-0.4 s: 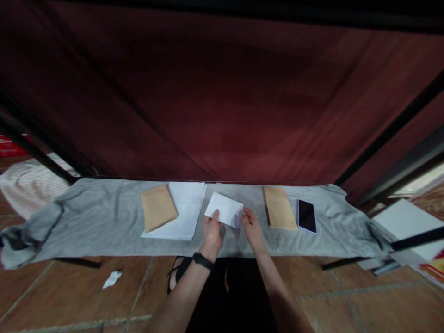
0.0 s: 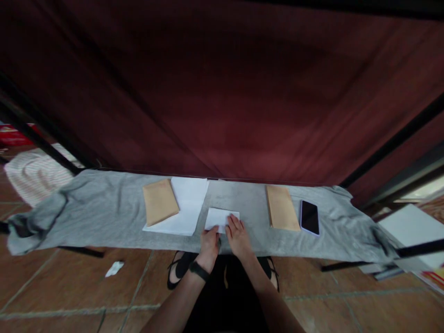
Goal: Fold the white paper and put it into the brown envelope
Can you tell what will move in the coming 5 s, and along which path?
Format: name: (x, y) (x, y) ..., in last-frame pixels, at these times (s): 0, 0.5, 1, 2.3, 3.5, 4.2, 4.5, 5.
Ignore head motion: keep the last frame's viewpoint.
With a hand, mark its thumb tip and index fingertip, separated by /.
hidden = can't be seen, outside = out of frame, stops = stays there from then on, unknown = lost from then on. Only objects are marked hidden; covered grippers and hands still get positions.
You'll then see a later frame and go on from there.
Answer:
left hand: (218, 224)/(217, 221) (237, 229)/(235, 217) (223, 225)/(220, 213) (219, 226)/(216, 214) (219, 227)/(215, 214) (227, 229)/(225, 216) (221, 229)/(216, 216) (220, 231)/(215, 217)
right hand: (229, 227)/(228, 217) (227, 234)/(225, 220) (239, 231)/(239, 219) (232, 227)/(234, 215) (228, 231)/(228, 220) (234, 233)/(234, 220) (239, 231)/(239, 219) (230, 228)/(230, 217)

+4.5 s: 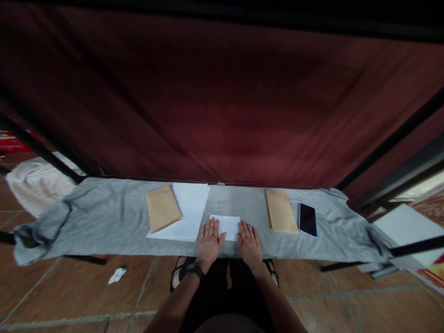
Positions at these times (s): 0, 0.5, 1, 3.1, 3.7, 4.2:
folded white paper: (224, 228) (224, 228) (224, 228) (237, 212) (235, 227) (235, 224)
left hand: (223, 234)/(217, 221) (222, 235)/(216, 222) (223, 236)/(221, 223) (224, 221)/(223, 221) (221, 222)/(218, 215) (233, 238)/(234, 224)
right hand: (240, 236)/(240, 224) (231, 233)/(231, 222) (237, 232)/(238, 220) (240, 218)/(231, 222) (249, 225)/(250, 229) (247, 230)/(246, 235)

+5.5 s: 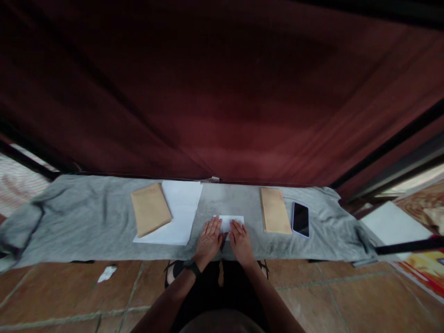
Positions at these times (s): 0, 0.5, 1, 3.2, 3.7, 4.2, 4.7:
left hand: (223, 235)/(221, 222) (221, 238)/(218, 222) (220, 238)/(217, 224) (234, 234)/(233, 222) (230, 236)/(234, 222) (221, 234)/(219, 220) (223, 233)/(223, 219)
right hand: (231, 234)/(229, 224) (239, 233)/(242, 220) (245, 229)/(245, 227) (241, 229)/(238, 226) (230, 234)/(231, 222) (230, 233)/(233, 221) (233, 233)/(236, 220)

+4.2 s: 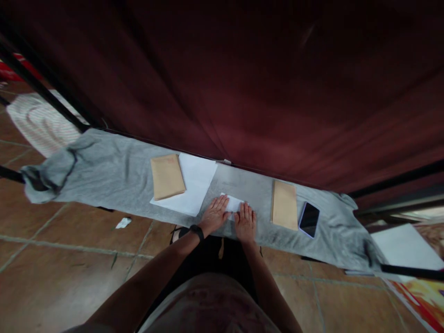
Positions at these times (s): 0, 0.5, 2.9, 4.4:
folded white paper: (232, 207) (232, 207) (240, 211) hidden
left hand: (229, 213)/(229, 200) (231, 213)/(233, 201) (225, 216)/(226, 206) (200, 213)/(197, 199)
right hand: (237, 215)/(242, 204) (240, 215)/(245, 204) (251, 219)/(253, 218) unknown

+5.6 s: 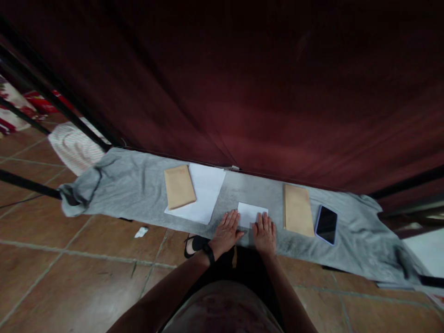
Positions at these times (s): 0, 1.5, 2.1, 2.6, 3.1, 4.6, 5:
left hand: (243, 234)/(242, 217) (245, 242)/(249, 226) (245, 239)/(248, 225) (250, 223)/(249, 209) (245, 219)/(244, 205) (242, 223)/(242, 209) (194, 199)/(185, 190)
right hand: (255, 226)/(259, 214) (255, 230)/(259, 217) (253, 235)/(256, 221) (252, 236)/(255, 222) (251, 222)/(254, 211) (265, 230)/(270, 217) (254, 232)/(253, 219)

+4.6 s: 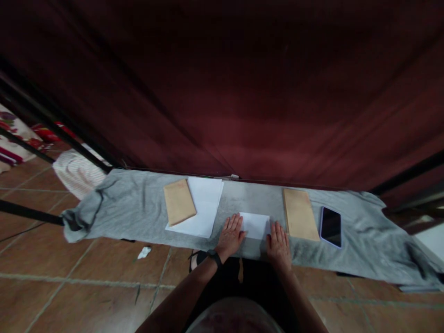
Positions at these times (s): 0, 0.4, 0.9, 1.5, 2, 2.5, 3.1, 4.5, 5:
brown envelope: (179, 202) (179, 202) (181, 206) (185, 214) (224, 232) (227, 234) (231, 236) (239, 238) (239, 238)
left hand: (244, 233)/(243, 219) (194, 212)/(185, 204) unknown
right hand: (268, 238)/(271, 224) (258, 241)/(255, 228) (258, 242)/(254, 228) (253, 238)/(253, 225) (248, 241)/(241, 239) (249, 242)/(244, 242) (254, 243)/(251, 239) (264, 244)/(263, 240) (262, 240)/(261, 239)

